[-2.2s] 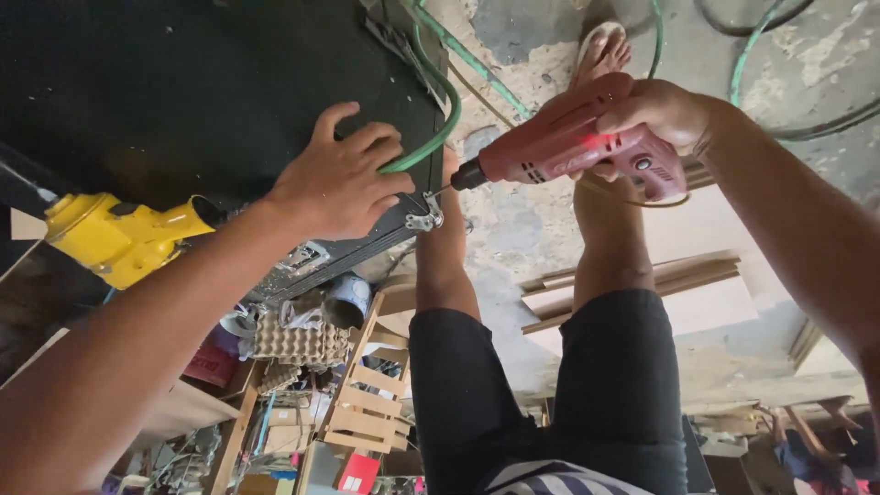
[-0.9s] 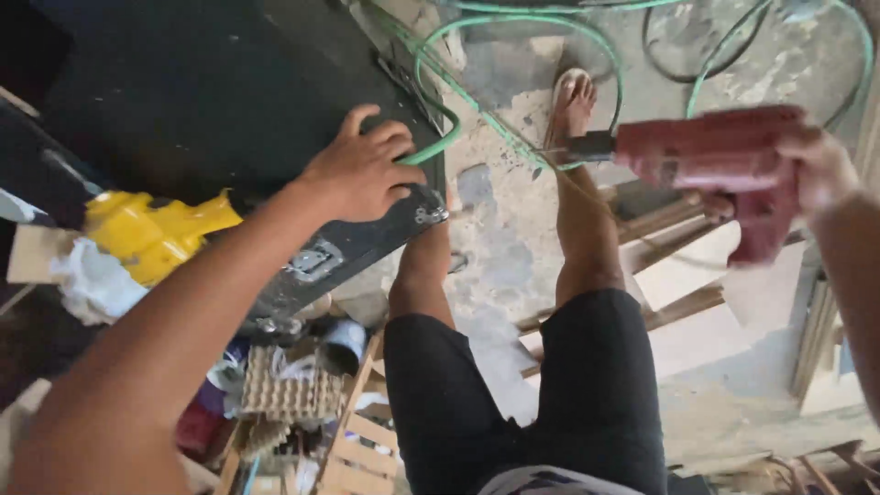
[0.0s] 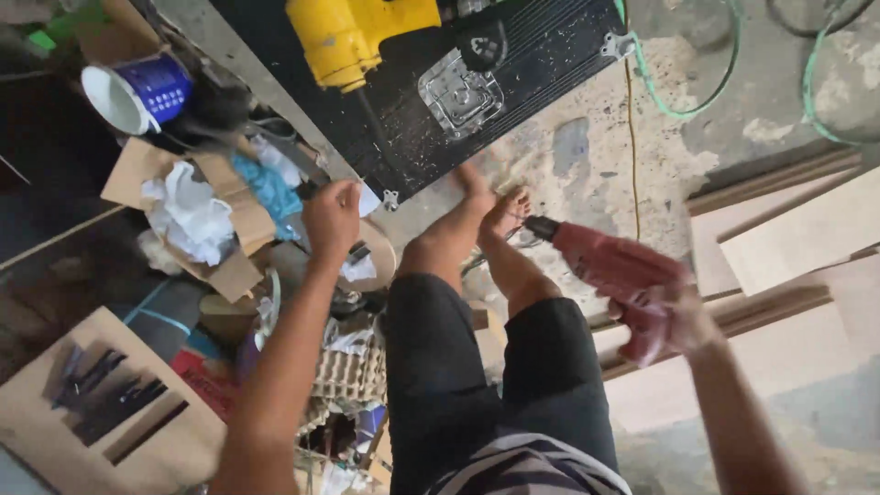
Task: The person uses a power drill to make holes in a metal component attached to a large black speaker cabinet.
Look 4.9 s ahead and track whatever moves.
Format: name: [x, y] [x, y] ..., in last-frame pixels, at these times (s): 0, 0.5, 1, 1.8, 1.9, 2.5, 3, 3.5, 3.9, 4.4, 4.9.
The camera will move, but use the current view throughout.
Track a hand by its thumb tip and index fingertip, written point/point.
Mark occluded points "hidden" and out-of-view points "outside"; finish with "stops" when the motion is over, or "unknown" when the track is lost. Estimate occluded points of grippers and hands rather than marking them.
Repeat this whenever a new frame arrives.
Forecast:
red power drill: [622, 275] [418, 279] [374, 259] [368, 249] [368, 246] [370, 260] [372, 255] [370, 255] [379, 248] [424, 326] [377, 322]
left hand: [358, 187]/[355, 185] [382, 188]/[380, 193] [386, 191]/[382, 190] [385, 198]/[381, 202] [389, 194]/[384, 200] [384, 195]/[377, 197] [383, 194]/[377, 200] [388, 197]/[380, 201] [393, 194]/[386, 196] [378, 188]/[356, 180] [370, 196]/[401, 184]
right hand: [660, 301]/[623, 241] [402, 317]/[429, 261] [349, 297]/[387, 245] [345, 286]/[386, 242] [343, 282]/[383, 234] [343, 292]/[387, 244] [344, 293]/[389, 242] [341, 296]/[383, 239] [351, 280]/[391, 231] [391, 353]/[443, 316] [363, 336]/[395, 323]

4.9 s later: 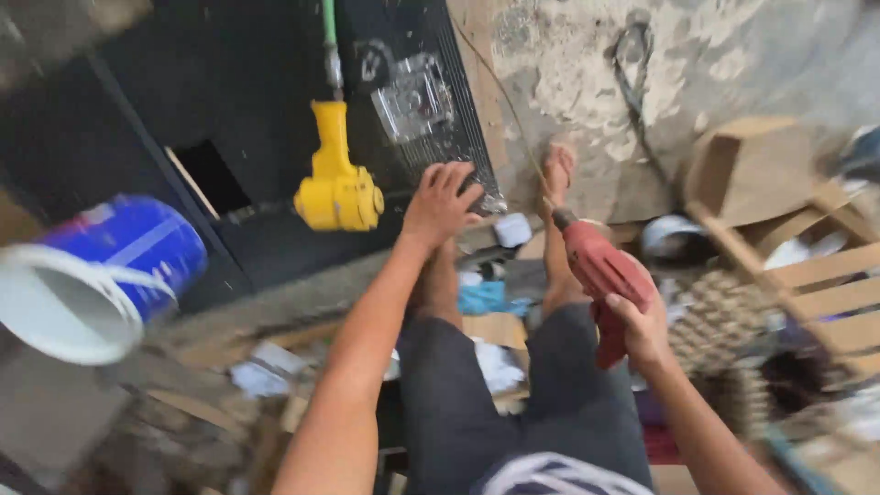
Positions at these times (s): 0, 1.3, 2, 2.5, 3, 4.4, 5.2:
red power drill: [605, 272] [501, 290] [496, 287] [501, 288] [501, 285] [505, 288] [510, 287]
right hand: [610, 294]/[620, 254] [520, 311]/[502, 269] [512, 308]/[502, 269] [514, 308]/[502, 271] [515, 304]/[505, 268] [521, 307]/[516, 260] [527, 304]/[513, 256]

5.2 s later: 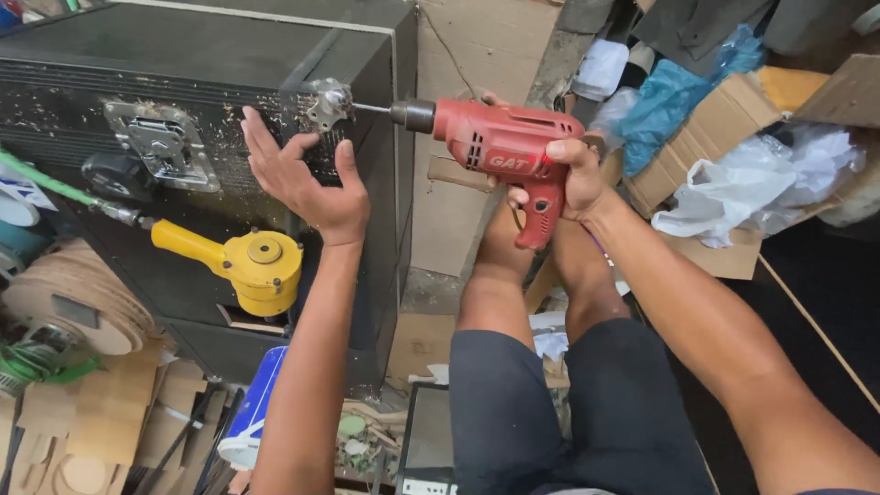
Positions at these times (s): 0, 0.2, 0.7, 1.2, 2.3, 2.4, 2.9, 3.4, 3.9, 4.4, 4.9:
red power drill: [512, 148] [510, 147] [502, 146] [510, 144] [493, 145] [509, 154] outside [62, 127] [126, 257] [190, 269] [164, 253]
left hand: [340, 142]/[324, 143] [350, 140]/[322, 142] [353, 141]/[322, 145] [352, 143]/[323, 147] [347, 139]/[332, 141] [344, 141]/[327, 142] [342, 152]/[335, 148] [325, 153]/[319, 148] [336, 148]/[319, 141] [369, 126]/[332, 103] [444, 303]/[399, 326]
right hand: [544, 151]/[485, 97] [529, 155]/[468, 103] [541, 134]/[469, 76] [551, 144]/[483, 91] [525, 149]/[468, 114] [548, 150]/[489, 138] [466, 103]/outside [100, 219]/outside [155, 278]/[90, 306] [207, 292]/[170, 320] [295, 398]/[305, 391]

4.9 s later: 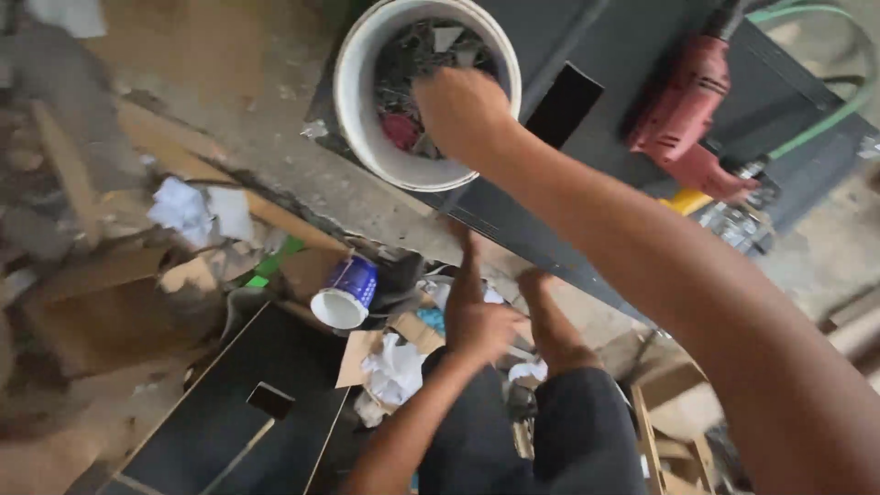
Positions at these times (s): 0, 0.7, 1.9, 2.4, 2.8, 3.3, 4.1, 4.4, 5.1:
handful of metal rivets: hidden hidden [478, 236] [481, 244] [502, 255] hidden hidden hidden hidden
left hand: [515, 315]/[465, 237] [410, 357]/[421, 350] [462, 195]/[486, 203] [476, 204]/[484, 229] [504, 217]/[502, 255] [589, 292]/[591, 325] [662, 332]/[644, 322] [653, 324]/[641, 321] [655, 336]/[635, 348]
right hand: [444, 106]/[439, 114] [450, 107]/[462, 119] [485, 242]/[475, 220] [488, 274]/[473, 249] [562, 298]/[534, 305] [690, 357]/[675, 345] [678, 318]/[680, 317] [668, 314]/[670, 315] [663, 309]/[664, 310]

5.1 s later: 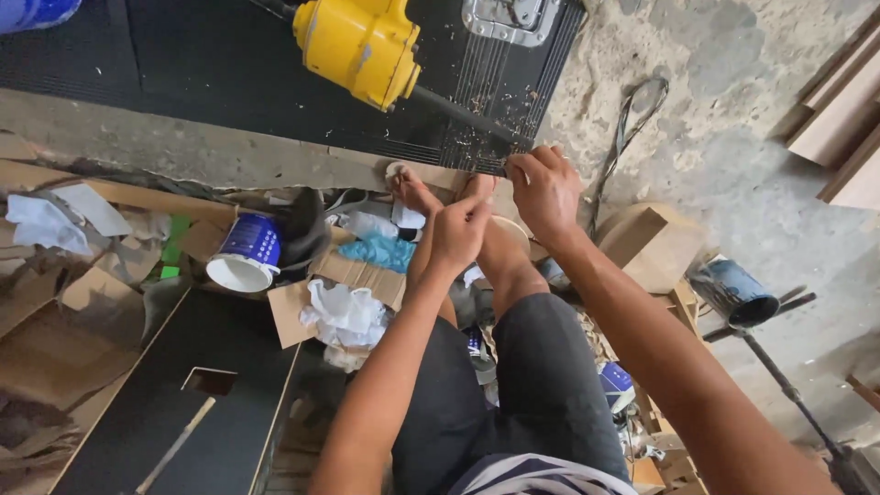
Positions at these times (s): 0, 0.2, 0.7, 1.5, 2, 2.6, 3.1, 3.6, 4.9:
handful of metal rivets: hidden hidden hidden hidden hidden [460, 244] [417, 220] [435, 240] [412, 180]
left hand: [499, 201]/[485, 224] [473, 198]/[490, 226] [486, 208]/[498, 237] [462, 209]/[467, 236] [461, 202]/[465, 230] [468, 204]/[468, 236] [422, 182]/[428, 209] [450, 193]/[444, 222] [439, 141]/[426, 159]
right hand: [514, 164]/[511, 165] [505, 201]/[510, 184] [489, 245]/[483, 236] [514, 168]/[516, 165] [507, 169]/[509, 165] [504, 168]/[507, 165] [428, 249]/[451, 233] [450, 263]/[448, 259] [505, 187]/[492, 197]

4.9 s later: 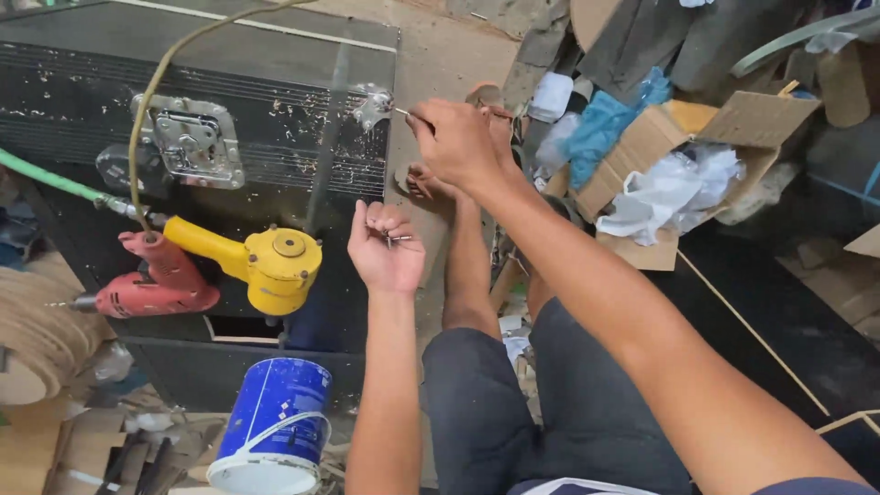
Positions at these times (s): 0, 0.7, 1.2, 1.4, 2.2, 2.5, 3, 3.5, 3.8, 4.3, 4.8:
handful of metal rivets: [393, 238] [400, 218] [402, 225] [404, 223] [397, 248] [382, 260] [335, 234] [267, 199] [204, 219] [221, 135] [158, 147]
single metal rivet: hidden hidden hidden [397, 194] [402, 103] [406, 108] hidden hidden hidden hidden hidden
left hand: [358, 204]/[370, 226] [365, 188]/[382, 214] [376, 189]/[396, 217] [375, 193]/[390, 220] [374, 221]/[385, 243] [350, 230]/[370, 255] [298, 213]/[326, 229] [224, 179]/[243, 188] [176, 220]/[189, 218] [215, 163]/[208, 149] [161, 175]/[152, 158]
right hand: [412, 115]/[424, 135] [410, 136]/[418, 128] [412, 213]/[410, 218] [402, 206]/[396, 198] [397, 110]/[402, 112] [411, 125]/[412, 142] [342, 247]/[343, 227] [252, 230]/[239, 225] [54, 77]/[46, 60] outside outside

